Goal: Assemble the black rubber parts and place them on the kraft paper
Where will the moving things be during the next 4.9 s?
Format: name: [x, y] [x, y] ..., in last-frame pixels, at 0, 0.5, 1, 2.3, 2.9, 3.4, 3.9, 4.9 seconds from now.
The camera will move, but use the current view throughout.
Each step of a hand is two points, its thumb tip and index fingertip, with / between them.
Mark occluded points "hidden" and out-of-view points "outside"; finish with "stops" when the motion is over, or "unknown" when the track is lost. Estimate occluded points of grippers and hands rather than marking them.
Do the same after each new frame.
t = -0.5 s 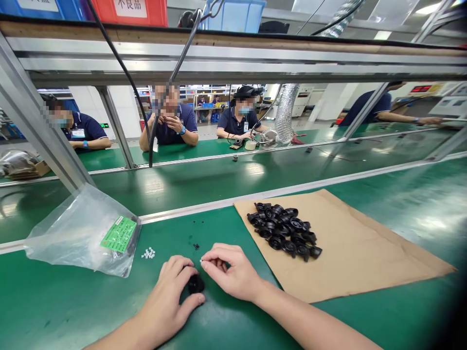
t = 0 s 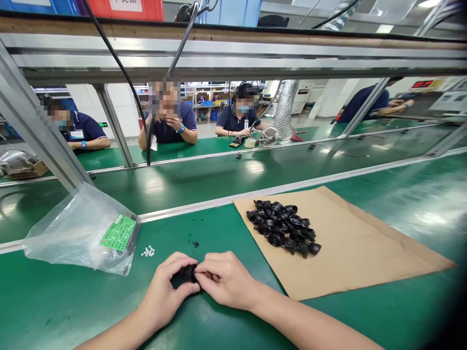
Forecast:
black rubber part: [189, 274] [189, 275] [189, 277] [187, 271] [231, 235] [255, 221] [251, 228] [251, 228]
left hand: [201, 284]/[200, 268] [205, 286]/[202, 268] [206, 285]/[203, 268] [191, 270]/[196, 259] [196, 278]/[198, 262] [200, 303]/[207, 307] [137, 245]/[142, 252] [176, 268]/[179, 274]
right hand: [201, 274]/[198, 281] [201, 274]/[197, 285] [200, 275]/[198, 287] [198, 270]/[202, 276] [235, 236]/[237, 241] [263, 222]/[262, 218] [205, 251]/[196, 243] [201, 247]/[201, 253]

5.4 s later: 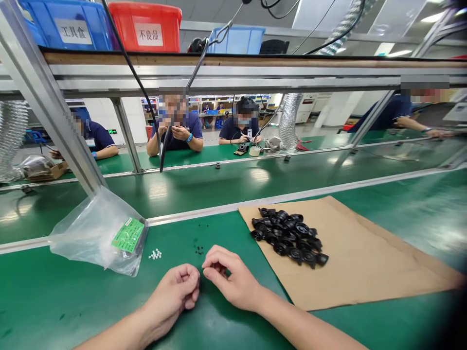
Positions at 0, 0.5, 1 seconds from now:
right hand: [206, 268]/[206, 273] [203, 272]/[198, 277] [205, 276]/[195, 274]

